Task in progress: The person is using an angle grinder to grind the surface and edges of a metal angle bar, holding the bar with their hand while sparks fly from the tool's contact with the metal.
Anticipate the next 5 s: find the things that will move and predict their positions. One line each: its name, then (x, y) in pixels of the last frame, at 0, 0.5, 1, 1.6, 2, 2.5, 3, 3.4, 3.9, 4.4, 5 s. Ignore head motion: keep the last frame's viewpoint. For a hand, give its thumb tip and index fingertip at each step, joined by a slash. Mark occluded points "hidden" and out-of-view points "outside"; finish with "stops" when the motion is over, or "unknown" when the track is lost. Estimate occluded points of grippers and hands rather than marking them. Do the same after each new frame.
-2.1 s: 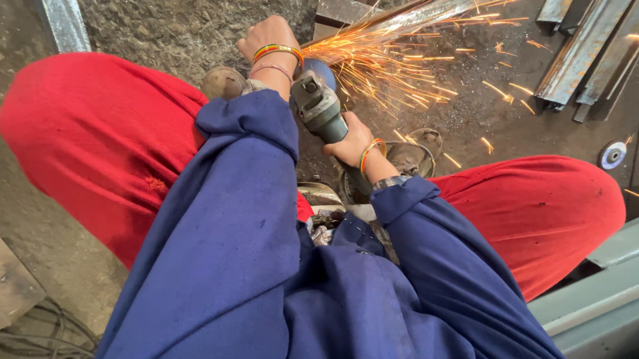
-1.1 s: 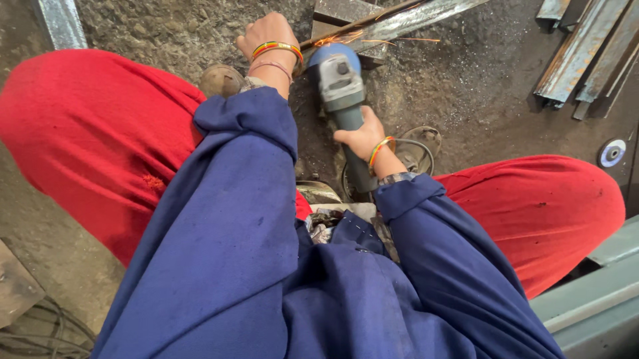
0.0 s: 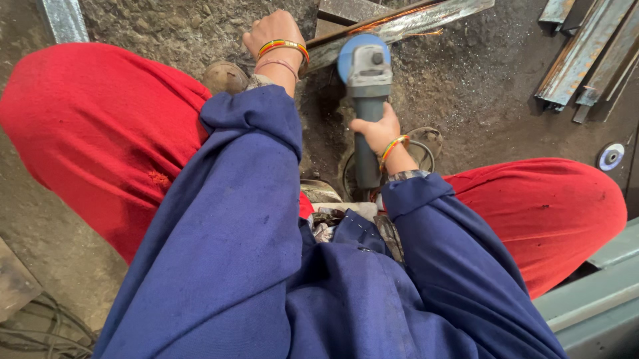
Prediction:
grey angle grinder with blue disc: (368, 103) (349, 109) (341, 114) (346, 111) (330, 120) (328, 117) (325, 122) (321, 124) (320, 124) (360, 106) (332, 116)
right hand: (355, 122)/(372, 106) (339, 128)/(354, 111) (334, 136)/(356, 110) (337, 133)/(352, 112) (324, 143)/(340, 118) (321, 140)/(338, 116) (317, 143)/(335, 121) (313, 148)/(335, 119) (312, 147)/(332, 120) (346, 125)/(359, 110) (326, 139)/(341, 120)

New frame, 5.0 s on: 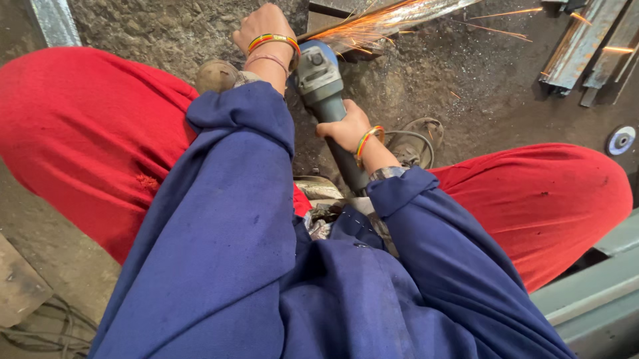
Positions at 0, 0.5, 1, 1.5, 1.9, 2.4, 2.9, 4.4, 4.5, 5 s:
grey angle grinder with blue disc: (327, 108) (317, 114) (319, 113) (357, 98) (403, 83) (345, 97) (381, 80) (360, 62) (351, 65) (388, 56)
rusty steel angle bar: (373, 24) (372, 25) (374, 28) (376, 28) (370, 32) (378, 18) (373, 18) outside outside outside
left hand: (279, 30)/(277, 26) (280, 31)/(276, 25) (285, 32)/(279, 27) (280, 30)/(278, 26) (285, 34)/(283, 31) (283, 25)/(280, 26) (284, 31)/(283, 28) (296, 68)/(284, 19) stops
right hand: (322, 132)/(338, 111) (308, 137)/(328, 113) (311, 136)/(331, 112) (345, 118)/(362, 103) (384, 95)/(392, 90) (333, 117)/(348, 102) (364, 91)/(370, 85) (347, 72)/(361, 73) (338, 77)/(354, 77) (371, 60)/(384, 61)

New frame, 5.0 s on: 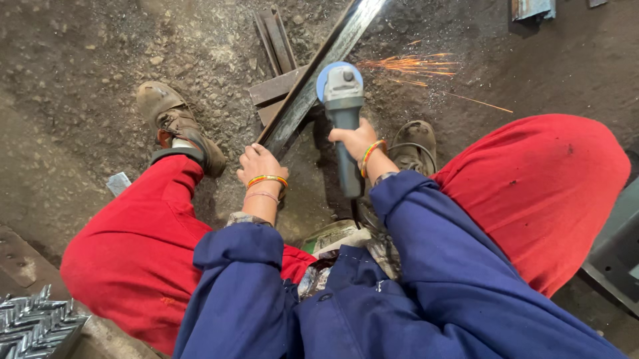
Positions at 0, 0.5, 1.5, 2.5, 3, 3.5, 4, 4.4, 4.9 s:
grey angle grinder with blue disc: (345, 120) (340, 118) (471, 7) outside outside outside outside outside outside
rusty steel angle bar: (312, 82) (306, 81) (317, 62) (286, 57) (280, 67) (282, 59) (273, 71) (272, 73) (271, 87)
left hand: (283, 170)/(253, 144) (284, 171)/(254, 144) (266, 139)/(265, 140) (329, 139)/(319, 138) (305, 98)/(305, 70) (319, 88)/(314, 88) (315, 68)/(311, 67) (262, 71)/(254, 50) (267, 83)/(256, 77)
right hand: (333, 135)/(346, 123) (327, 135)/(339, 122) outside outside outside outside outside outside outside

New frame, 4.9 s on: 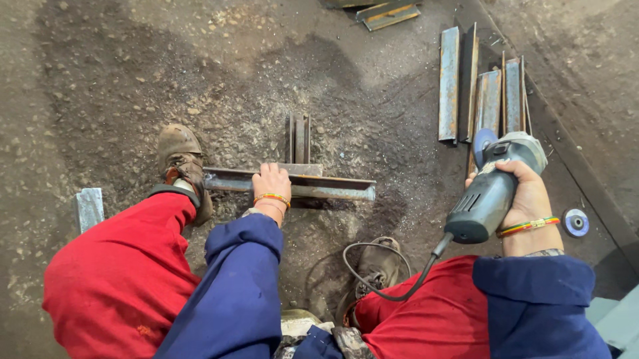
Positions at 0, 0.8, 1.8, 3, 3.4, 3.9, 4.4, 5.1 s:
grey angle grinder with blue disc: (493, 185) (438, 186) hidden (369, 222) (373, 221) stops
left hand: (288, 181)/(281, 175) (277, 203)/(264, 170) (282, 207)/(268, 173) (284, 206)/(269, 169) unknown
right hand: (500, 164)/(486, 163) (435, 179)/(431, 179) unknown

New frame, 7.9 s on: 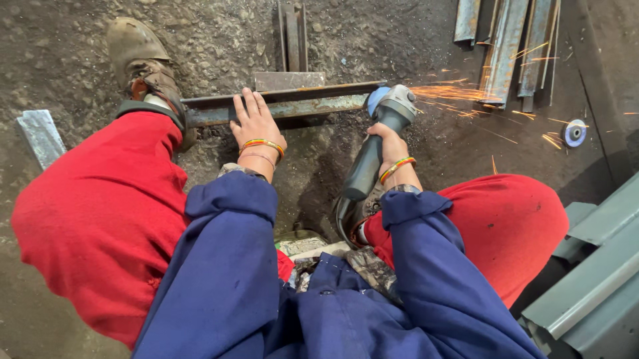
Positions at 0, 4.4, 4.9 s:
grey angle grinder with blue disc: (379, 137) (370, 149) (376, 150)
right hand: (371, 130)/(373, 133) (361, 147)/(363, 151) (367, 147)/(369, 150)

